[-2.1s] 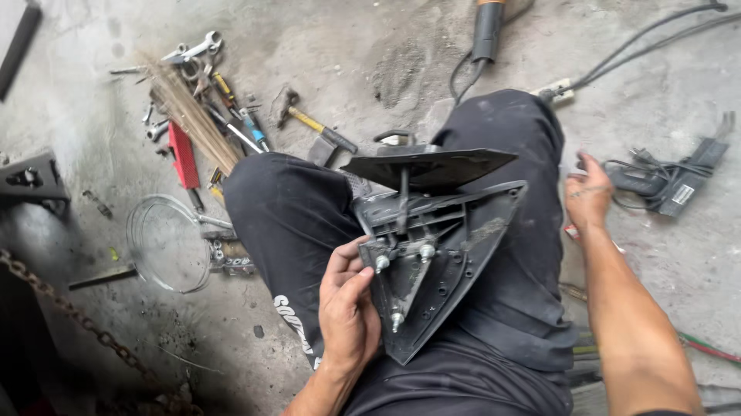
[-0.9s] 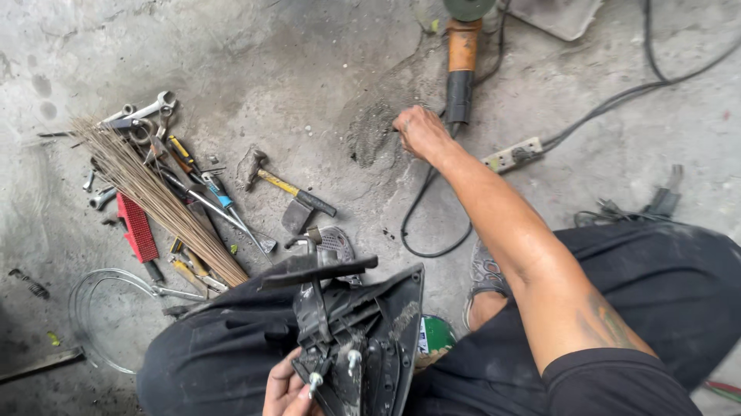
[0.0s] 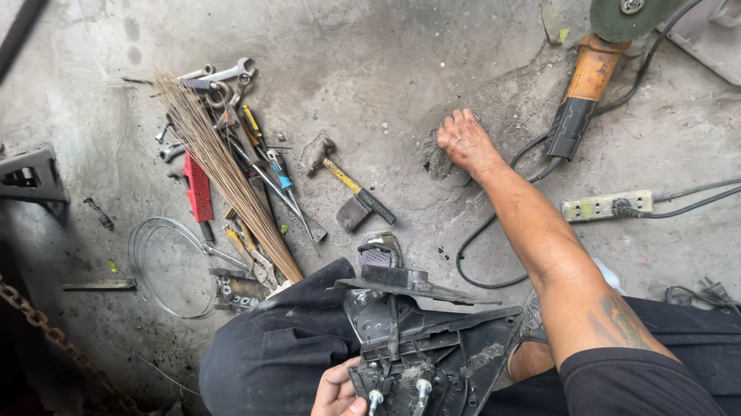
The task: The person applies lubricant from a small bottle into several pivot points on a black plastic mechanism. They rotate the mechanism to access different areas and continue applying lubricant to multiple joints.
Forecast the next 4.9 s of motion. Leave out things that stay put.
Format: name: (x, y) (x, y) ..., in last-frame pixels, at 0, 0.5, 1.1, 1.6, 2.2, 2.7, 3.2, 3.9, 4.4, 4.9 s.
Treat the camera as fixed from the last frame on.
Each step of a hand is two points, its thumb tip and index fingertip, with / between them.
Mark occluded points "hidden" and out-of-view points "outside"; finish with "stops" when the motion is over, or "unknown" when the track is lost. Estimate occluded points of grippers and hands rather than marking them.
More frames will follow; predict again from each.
black plastic side mirror assembly: (419, 344) (448, 362) (502, 415) (497, 413) (477, 399) (403, 362) (346, 273) (351, 240) (355, 241) (360, 245)
left hand: (360, 394)/(357, 362) outside/(378, 365) outside/(426, 398) outside/(426, 397) outside/(411, 389) outside/(346, 370) (286, 344)/(292, 294) (294, 302)/(298, 261) (306, 298)/(313, 263) (310, 302)/(317, 265)
right hand: (441, 127)/(442, 128) (540, 126)/(543, 116) outside outside outside (499, 221)/(500, 205) (435, 159)/(426, 147) (459, 153)/(460, 149) (328, 321)/(323, 304) (430, 280)/(434, 268)

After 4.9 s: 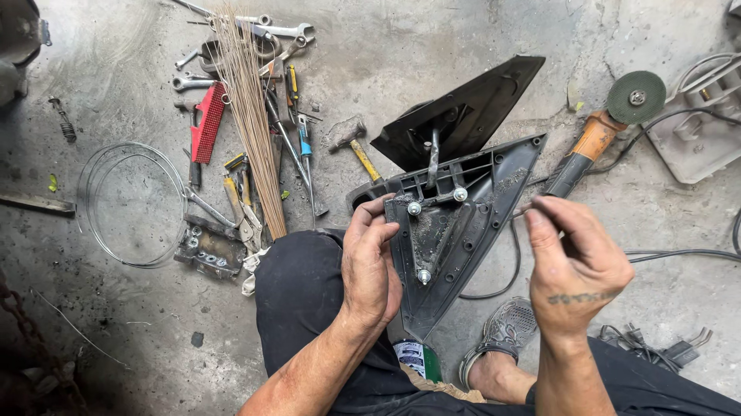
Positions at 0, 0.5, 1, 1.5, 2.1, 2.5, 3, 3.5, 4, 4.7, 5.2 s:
black plastic side mirror assembly: (452, 187) (436, 196) (412, 194) (433, 184) (458, 197) (459, 201) (459, 197) (457, 196) (459, 198) (463, 199) (467, 206)
left hand: (389, 226)/(398, 199) (375, 233)/(382, 204) (357, 232)/(360, 203) (373, 227)/(379, 199) (404, 234)/(407, 202) (407, 236)/(412, 206) (409, 231)/(413, 204) (410, 228)/(413, 205) (415, 228)/(418, 206) stops
right hand: (532, 212)/(539, 204) (499, 188)/(498, 188) (460, 156)/(463, 145) (462, 156)/(462, 153) (555, 203)/(559, 198) (490, 244)/(497, 232) (449, 251)/(454, 246) (425, 240)/(428, 233) (418, 233)/(420, 227) (424, 235)/(424, 229) (468, 266)/(438, 244)

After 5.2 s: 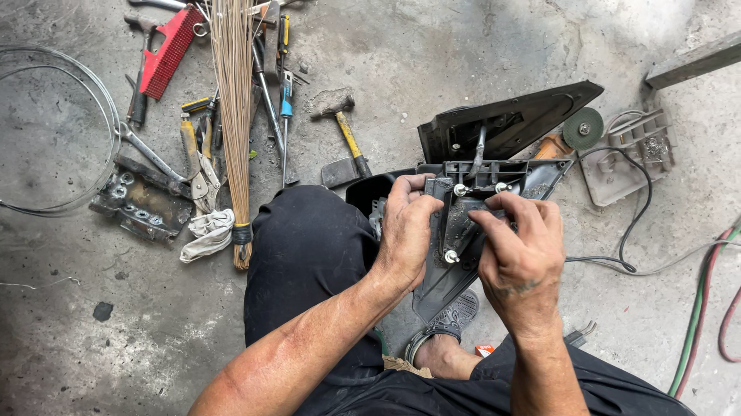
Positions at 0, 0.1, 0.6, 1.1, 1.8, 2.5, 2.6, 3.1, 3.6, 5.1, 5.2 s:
left hand: (434, 201)/(436, 181) (435, 201)/(437, 180) (437, 201)/(439, 181) (435, 202)/(437, 181) (434, 202)/(438, 182) (434, 204)/(440, 184) (436, 205)/(440, 181) (444, 210)/(447, 186) stops
right hand: (493, 233)/(474, 207) (488, 243)/(470, 212) (483, 236)/(460, 211) (480, 236)/(455, 207) (481, 234)/(466, 208) (508, 234)/(483, 206) (507, 229)/(491, 205) (479, 207)/(484, 190) stops

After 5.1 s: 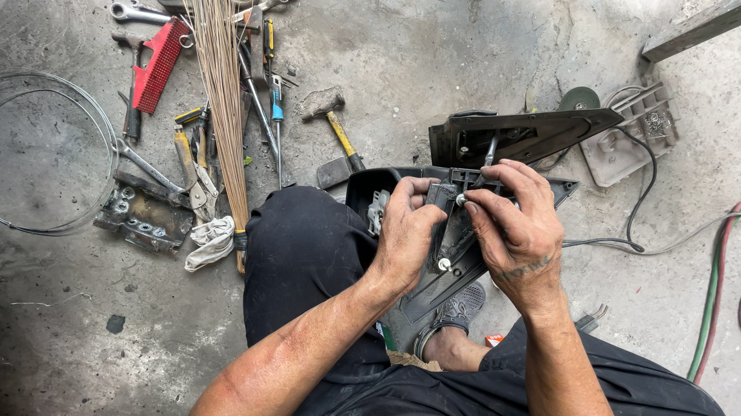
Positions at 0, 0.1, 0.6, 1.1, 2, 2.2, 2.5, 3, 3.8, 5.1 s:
black plastic side mirror assembly: (486, 187) (486, 187) (487, 188) (484, 190) (447, 191) (447, 187) (464, 178) (474, 171) (481, 172) (486, 175)
small white squeeze bottle with nozzle: hidden hidden hidden (502, 287) (502, 287) (502, 287) (502, 277) (528, 270) (510, 262) (507, 261)
left hand: (441, 212)/(439, 185) (441, 212)/(439, 185) (441, 212)/(441, 186) (436, 207)/(438, 186) (394, 210)/(401, 181) (394, 210)/(399, 179) (409, 201)/(414, 176) (421, 194)/(425, 172) (431, 194)/(430, 171) (438, 195)/(437, 174)
right hand: (467, 207)/(472, 192) (466, 207)/(471, 192) (469, 207)/(475, 190) (486, 203)/(490, 189) (487, 295)/(492, 305) (496, 294)/(527, 287) (497, 270)/(501, 266) (522, 280)/(534, 276) (512, 279)/(531, 261) (506, 275)/(527, 260)

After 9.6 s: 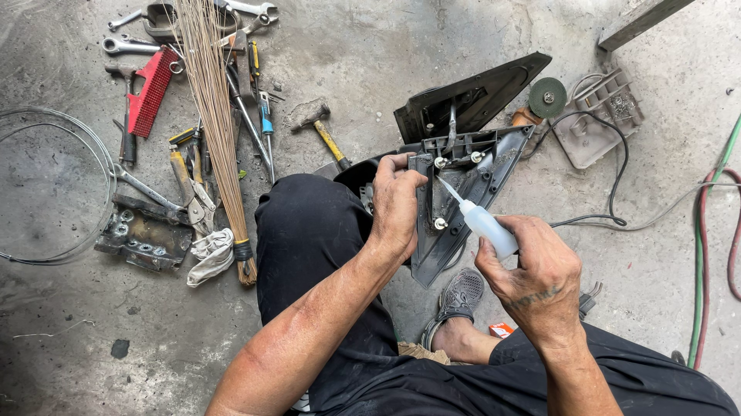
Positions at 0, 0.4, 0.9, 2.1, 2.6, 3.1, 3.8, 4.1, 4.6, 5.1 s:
small white squeeze bottle with nozzle: (485, 226) (484, 225) (483, 225) (492, 224) (499, 226) (498, 225) (496, 226) (496, 226) (499, 225) (503, 238)
left hand: (420, 177)/(417, 158) (420, 177)/(417, 158) (419, 178)/(417, 159) (416, 175)/(418, 156) (406, 167)/(419, 157) stops
right hand: (481, 239)/(500, 221) (479, 239)/(499, 221) (478, 237)/(499, 220) (490, 237)/(507, 217) (496, 239)/(514, 221) (496, 237)/(514, 219) (493, 239)/(510, 220) (494, 237)/(509, 219) (495, 236)/(512, 219) (513, 253)/(521, 232)

